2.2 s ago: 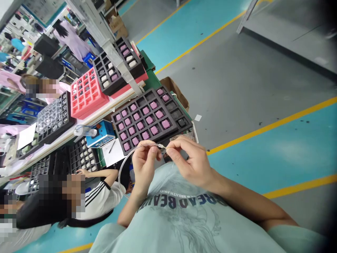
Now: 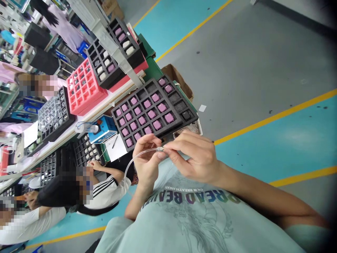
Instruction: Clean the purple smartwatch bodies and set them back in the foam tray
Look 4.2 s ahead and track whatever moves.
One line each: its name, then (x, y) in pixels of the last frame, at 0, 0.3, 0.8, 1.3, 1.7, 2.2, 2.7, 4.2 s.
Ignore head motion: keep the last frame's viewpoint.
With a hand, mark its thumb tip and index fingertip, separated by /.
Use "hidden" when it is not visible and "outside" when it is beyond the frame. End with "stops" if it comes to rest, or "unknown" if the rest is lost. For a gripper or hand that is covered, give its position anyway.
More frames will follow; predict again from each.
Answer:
clear plastic tube: (133, 159) (132, 161) (133, 163) (134, 167) (135, 168) (161, 158) (165, 157) (133, 158)
wooden toothpick: (163, 148) (161, 151) (163, 156) hidden hidden hidden hidden hidden
left hand: (166, 153)/(153, 137) (162, 152)/(148, 143) (163, 157)/(143, 143) (165, 160)/(143, 155) (168, 162)/(142, 144) (156, 161)/(158, 164) (158, 159)/(163, 163) (117, 148)/(125, 143)
right hand: (169, 148)/(165, 153) (166, 152)/(163, 154) (167, 155)/(166, 158) (167, 158)/(175, 171) (169, 158)/(175, 169) (178, 153)/(177, 161) (183, 151)/(182, 161) (151, 151)/(157, 156)

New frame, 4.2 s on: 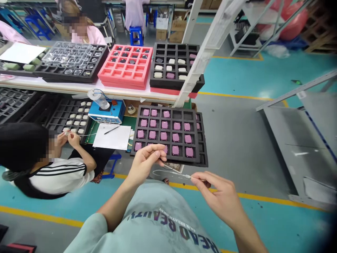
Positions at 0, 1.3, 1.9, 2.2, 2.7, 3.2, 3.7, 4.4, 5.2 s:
clear plastic tube: (167, 171) (179, 160) (178, 158) (178, 158) (177, 159) (176, 160) (175, 160) (172, 151) hidden
white cleaning cloth: (132, 134) (132, 132) (134, 133) (131, 129) (135, 136) (128, 135) (124, 135) (132, 117) (233, 177)
thin tape roll: hidden (133, 140) (133, 138) (130, 133) (133, 137) (125, 136) (124, 137) hidden hidden
left hand: (164, 152)/(165, 149) (130, 135)/(128, 133) (131, 131)/(130, 131) (127, 127)/(128, 128) (128, 132)/(128, 133) (122, 129)/(127, 132) (124, 137)/(122, 133) (132, 119)/(134, 122) (213, 163)/(208, 170)
right hand: (193, 176)/(192, 184) (196, 171)/(202, 175) (192, 166)/(200, 172) (191, 164)/(198, 171) (191, 166)/(197, 173) (188, 169)/(196, 175) (187, 167)/(194, 174) (188, 158)/(188, 164) (217, 170)/(207, 171)

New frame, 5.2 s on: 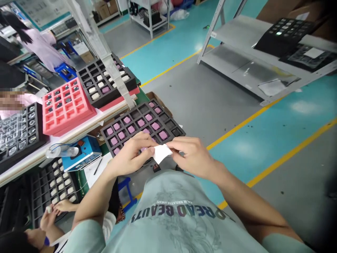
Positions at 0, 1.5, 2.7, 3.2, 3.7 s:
clear plastic tube: hidden hidden (226, 114) (239, 125) (227, 122)
white cleaning cloth: (162, 153) (253, 166) (213, 128) (194, 134) (211, 136)
wooden toothpick: hidden hidden (239, 115) (291, 104) (239, 124)
left hand: (158, 148)/(163, 153) (267, 166)/(240, 177) (206, 120)/(198, 141) (184, 129)/(184, 145) (203, 135)/(196, 154)
right hand: (170, 147)/(165, 154) (252, 175)/(285, 172) (249, 108)/(249, 123) (296, 101)/(289, 116) (238, 123)/(238, 136)

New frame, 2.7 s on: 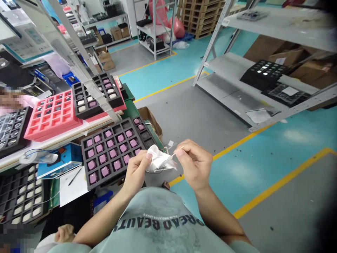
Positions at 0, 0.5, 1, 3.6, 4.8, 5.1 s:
clear plastic tube: (167, 150) (176, 162) (166, 158) hidden (202, 151) (206, 144)
white cleaning cloth: (160, 160) (148, 163) (155, 168) (154, 227) (208, 177) (212, 166)
wooden toothpick: (173, 155) (206, 153) (173, 163) hidden hidden hidden
left hand: (152, 153)/(148, 170) (139, 157)/(138, 172) (145, 167)/(142, 184) (157, 246)/(163, 241) (211, 185)/(211, 184) (210, 172)/(214, 173)
right hand: (180, 150)/(180, 163) (210, 152)/(204, 163) (172, 162)/(171, 173) unknown

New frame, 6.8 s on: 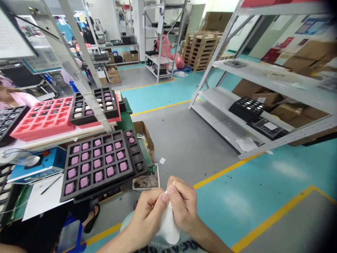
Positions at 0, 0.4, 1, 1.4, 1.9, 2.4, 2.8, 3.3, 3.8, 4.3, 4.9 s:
clear plastic tube: hidden (175, 176) (162, 156) (158, 157) (144, 166) (142, 164) (137, 163) (143, 196) (144, 184) (144, 173) (153, 174)
white cleaning cloth: (168, 221) (169, 212) (170, 180) (169, 180) (164, 185) (156, 180) (146, 173) (148, 182) (146, 180) (132, 174) (146, 190)
wooden toothpick: (174, 183) (224, 164) (202, 163) (203, 164) (206, 164) (153, 135) hidden hidden hidden hidden hidden
left hand: (169, 192)/(160, 212) (165, 188)/(154, 209) (166, 186)/(166, 194) (167, 191)/(167, 196) (165, 201)/(163, 203) (150, 193)/(155, 200) (141, 179)/(148, 191) (135, 181)/(136, 191) (144, 183)/(143, 192) (129, 178)/(127, 185) (141, 183)/(149, 179)
right hand: (171, 186)/(177, 204) (212, 172)/(212, 185) (202, 161)/(202, 176) (202, 163)/(200, 176) (202, 165)/(196, 171) (165, 150)/(164, 151) (148, 189)/(148, 192) (157, 187)/(156, 179) (158, 181)/(151, 182) (167, 171)/(165, 172) (162, 175)/(161, 179)

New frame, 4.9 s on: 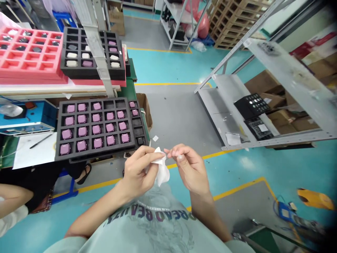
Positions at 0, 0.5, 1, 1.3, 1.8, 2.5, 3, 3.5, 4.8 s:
clear plastic tube: (168, 151) (167, 153) (171, 162) (173, 162) (174, 165) (172, 160) (190, 160) (203, 163) (123, 219)
white cleaning cloth: (161, 167) (161, 168) (159, 167) (162, 172) (162, 175) (164, 186) (177, 186) (188, 196) (109, 242)
left hand: (154, 158)/(167, 157) (157, 162)/(169, 159) (164, 160)/(167, 156) (163, 159)/(166, 156) (164, 162)/(166, 158) (172, 171)/(174, 173) (190, 180)/(190, 181) (199, 185)/(200, 190) (90, 236)/(95, 232)
right hand: (178, 154)/(175, 158) (178, 156)/(174, 160) (176, 159)/(179, 153) (176, 162)/(180, 154) (175, 164)/(179, 157) (176, 154)/(177, 151) (194, 146)/(189, 146) (207, 155)/(200, 159) (136, 213)/(132, 215)

